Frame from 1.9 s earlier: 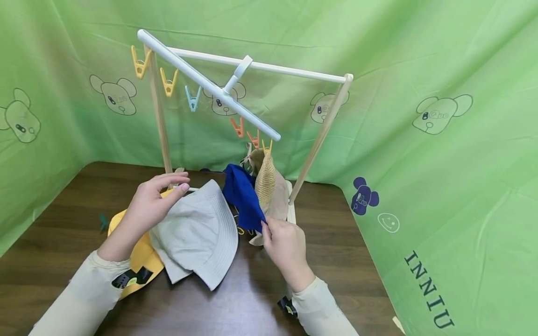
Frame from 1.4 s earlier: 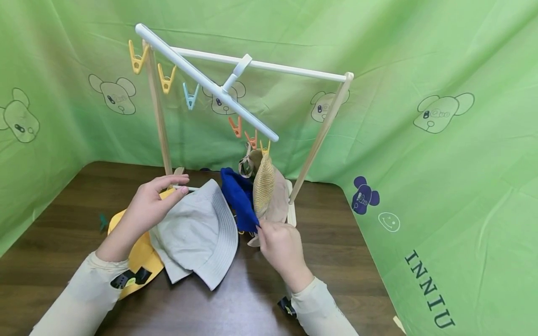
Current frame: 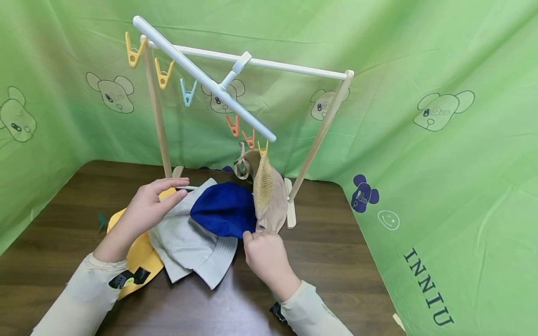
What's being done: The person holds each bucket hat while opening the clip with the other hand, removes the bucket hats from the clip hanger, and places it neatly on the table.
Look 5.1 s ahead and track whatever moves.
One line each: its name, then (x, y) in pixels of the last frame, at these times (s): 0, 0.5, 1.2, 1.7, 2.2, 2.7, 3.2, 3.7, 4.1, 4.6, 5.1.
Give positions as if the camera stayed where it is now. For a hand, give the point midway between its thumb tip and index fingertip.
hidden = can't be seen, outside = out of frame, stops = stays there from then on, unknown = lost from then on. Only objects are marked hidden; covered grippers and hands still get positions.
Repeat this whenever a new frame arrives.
blue bucket hat: (224, 209) (231, 208) (225, 211) (225, 216) (225, 219) (225, 220) (226, 222) (236, 227) stops
left hand: (203, 187) (202, 187) (203, 189) (203, 190) (206, 194) (209, 197) (212, 199) (213, 200) (211, 198) (212, 200) (215, 202)
right hand: (266, 242) (273, 240) (259, 248) (253, 254) (245, 262) (244, 269) (243, 264) (252, 249) (264, 243) (279, 227) (288, 218)

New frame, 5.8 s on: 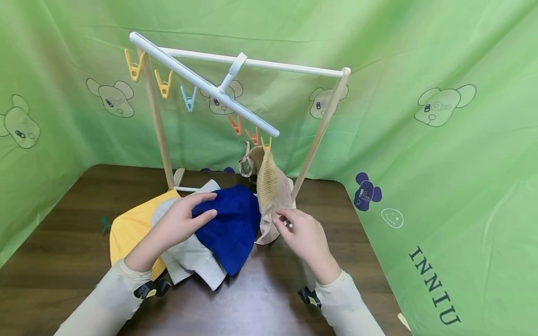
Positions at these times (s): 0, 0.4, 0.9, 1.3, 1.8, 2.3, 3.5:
left hand: (231, 203) (244, 193) (261, 174) (271, 166) (283, 156) (282, 150) (284, 145)

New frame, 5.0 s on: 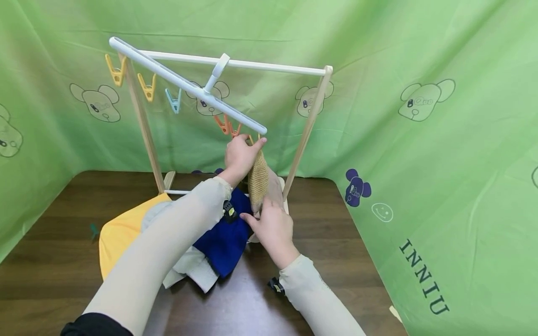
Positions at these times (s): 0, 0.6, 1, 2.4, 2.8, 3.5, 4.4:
right hand: (265, 213) (268, 209) (271, 210) (284, 213) (284, 209) (289, 212) (291, 213)

